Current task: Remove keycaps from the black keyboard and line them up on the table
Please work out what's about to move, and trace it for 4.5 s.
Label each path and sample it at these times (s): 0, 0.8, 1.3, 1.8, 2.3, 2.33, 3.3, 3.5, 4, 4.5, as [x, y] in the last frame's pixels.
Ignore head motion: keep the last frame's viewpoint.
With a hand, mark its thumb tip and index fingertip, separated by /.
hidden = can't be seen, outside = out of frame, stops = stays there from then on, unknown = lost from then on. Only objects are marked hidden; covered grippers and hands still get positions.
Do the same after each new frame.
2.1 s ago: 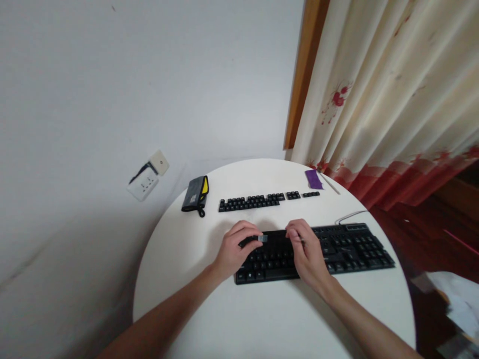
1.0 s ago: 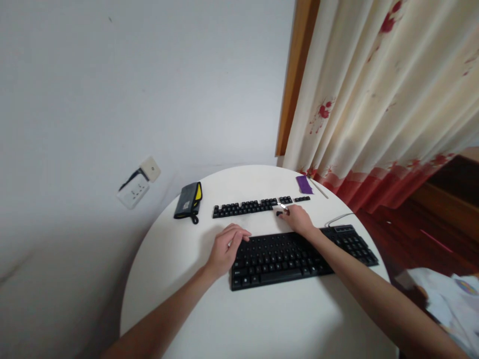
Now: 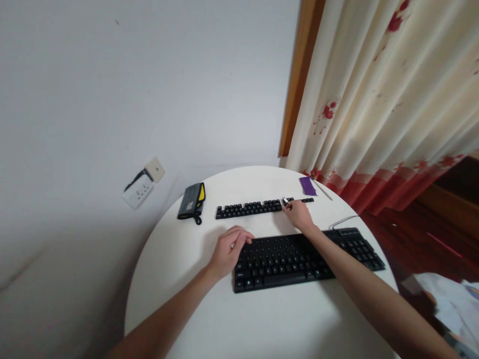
wire keycap puller: [287, 202] [350, 235] [344, 235] [338, 235] [348, 236] [348, 235] [295, 271] [291, 274] [298, 261] [296, 264]
black keycap: hidden hidden hidden hidden [337, 244] [337, 244] [274, 265] [272, 266] [279, 259] [272, 255]
left hand: [246, 235]/[253, 242] [246, 230]/[251, 237] [248, 230]/[252, 237] [247, 231]/[251, 238] [248, 232]/[252, 240] [248, 232]/[252, 240] [272, 266]/[273, 255] [275, 272]/[275, 262] [276, 267]/[277, 261] [273, 261]/[272, 255]
right hand: [285, 209]/[286, 211] [359, 222]/[349, 231] [343, 225]/[339, 236] [333, 231]/[331, 239] [346, 224]/[341, 238] [346, 223]/[341, 238] [285, 270]/[278, 268] [282, 277]/[274, 273] [289, 259]/[283, 256] [289, 263]/[280, 256]

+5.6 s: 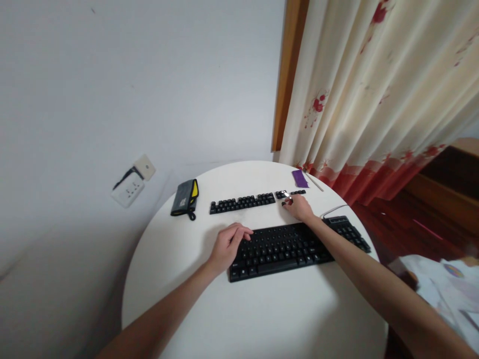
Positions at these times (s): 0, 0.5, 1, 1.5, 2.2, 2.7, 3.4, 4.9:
wire keycap puller: [287, 196] [285, 194] [284, 194] [341, 204] [338, 225] [336, 224] [306, 222] [278, 239]
black keycap: hidden hidden hidden hidden hidden hidden [291, 228] [261, 240]
left hand: [244, 229]/[252, 236] [245, 229]/[253, 237] [245, 231]/[253, 238] [244, 229]/[252, 236] [245, 228]/[251, 235] [244, 228]/[251, 235] [253, 237]/[255, 229] [260, 246]/[261, 241]
right hand: [286, 206]/[286, 203] [284, 204]/[284, 203] [283, 203]/[284, 203] [345, 192]/[329, 199] [334, 218]/[330, 226] [334, 217]/[331, 228] [300, 215]/[296, 221] [268, 236]/[263, 240]

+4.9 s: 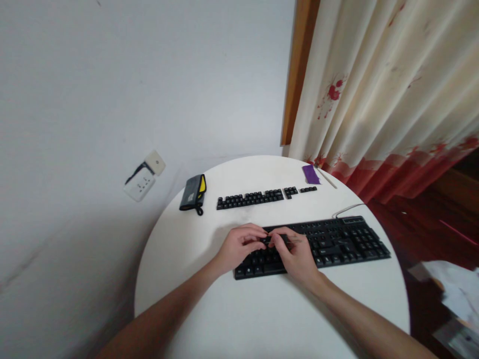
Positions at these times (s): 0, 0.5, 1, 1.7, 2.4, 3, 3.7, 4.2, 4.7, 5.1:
wire keycap puller: [285, 239] [279, 241] [275, 242] [294, 220] [302, 193] [302, 190] [302, 193] [299, 190] [299, 190] [340, 194]
black keycap: [266, 239] [263, 237] [265, 241] [285, 222] [298, 199] [296, 198] [298, 200] [294, 196] stops
left hand: [265, 246]/[267, 241] [262, 242]/[263, 236] [263, 243]/[263, 239] [251, 226]/[256, 233] stops
right hand: [274, 236]/[269, 240] [274, 240]/[264, 237] [269, 244]/[265, 242] [288, 224]/[287, 223] [300, 203]/[299, 198] [300, 195]/[299, 195] [300, 203]/[301, 203] [296, 200]/[297, 198] [296, 200]/[296, 199] [341, 180]/[328, 187]

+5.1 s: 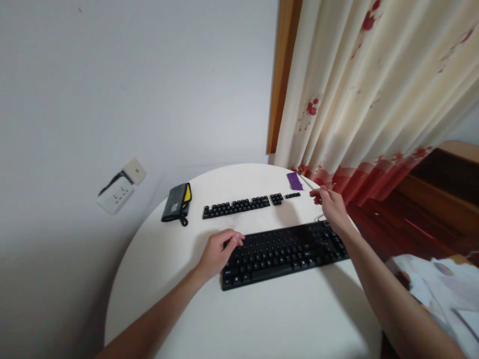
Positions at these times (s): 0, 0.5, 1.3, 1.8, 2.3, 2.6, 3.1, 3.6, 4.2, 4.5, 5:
wire keycap puller: [320, 199] [346, 228] [332, 228] [338, 226] [309, 228] [270, 237] [269, 246] stops
black keycap: hidden hidden hidden [326, 234] [293, 234] [252, 244] [252, 247] stops
left hand: [239, 236]/[243, 243] [240, 237]/[244, 241] [241, 237]/[245, 241] [240, 237]/[244, 241] [245, 241]/[248, 238] [251, 248]/[254, 236] [252, 250]/[250, 243] [252, 251]/[252, 245] [253, 252]/[252, 248] [253, 254]/[253, 247] [252, 256]/[253, 245]
right hand: [321, 187]/[310, 193] [347, 212]/[336, 224] [326, 222]/[324, 228] [335, 214]/[333, 228] [305, 222]/[302, 230] [263, 236]/[257, 241] [259, 246]/[251, 247] [261, 246]/[253, 248] [259, 250]/[252, 251] [259, 250]/[251, 251] [261, 245]/[252, 248]

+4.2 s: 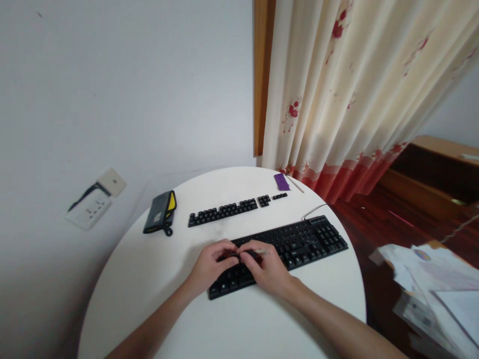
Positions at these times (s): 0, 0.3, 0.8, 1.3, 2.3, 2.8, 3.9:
wire keycap puller: [253, 253] [253, 253] [256, 251] [255, 250] [258, 247] [252, 251] [278, 199]
black keycap: [237, 255] [238, 256] [238, 255] [238, 255] [240, 254] [236, 253] [275, 207]
left hand: [238, 258]/[238, 254] [239, 260]/[239, 253] [238, 262]/[239, 251] [239, 263]/[241, 248] [238, 258]/[239, 252] [237, 258]/[236, 250] [221, 241]/[229, 247]
right hand: [243, 255]/[236, 257] [244, 255]/[236, 257] [246, 250]/[237, 254] [246, 249]/[238, 254] [250, 245]/[245, 252] [251, 252]/[241, 254] [277, 209]/[276, 207]

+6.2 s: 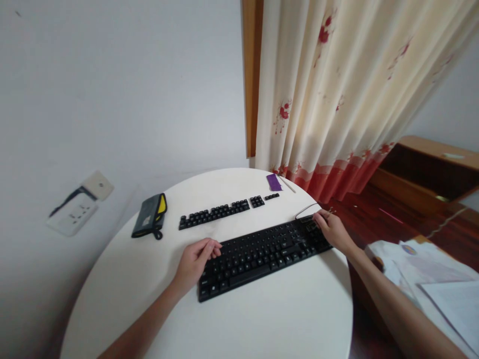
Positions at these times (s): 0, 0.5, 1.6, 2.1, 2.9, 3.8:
wire keycap puller: [318, 220] [315, 220] [318, 221] [318, 218] [247, 230] [249, 244]
black keycap: hidden hidden hidden [309, 227] [228, 240] [233, 250]
left hand: [215, 242]/[220, 249] [216, 243]/[221, 250] [222, 247]/[227, 249] [235, 287]/[244, 248] [234, 243]/[238, 232] [233, 252]/[233, 249]
right hand: [314, 215]/[315, 222] [311, 215]/[312, 224] [313, 212]/[313, 223] [315, 209]/[314, 219] [236, 229]/[234, 239] [240, 242]/[237, 252]

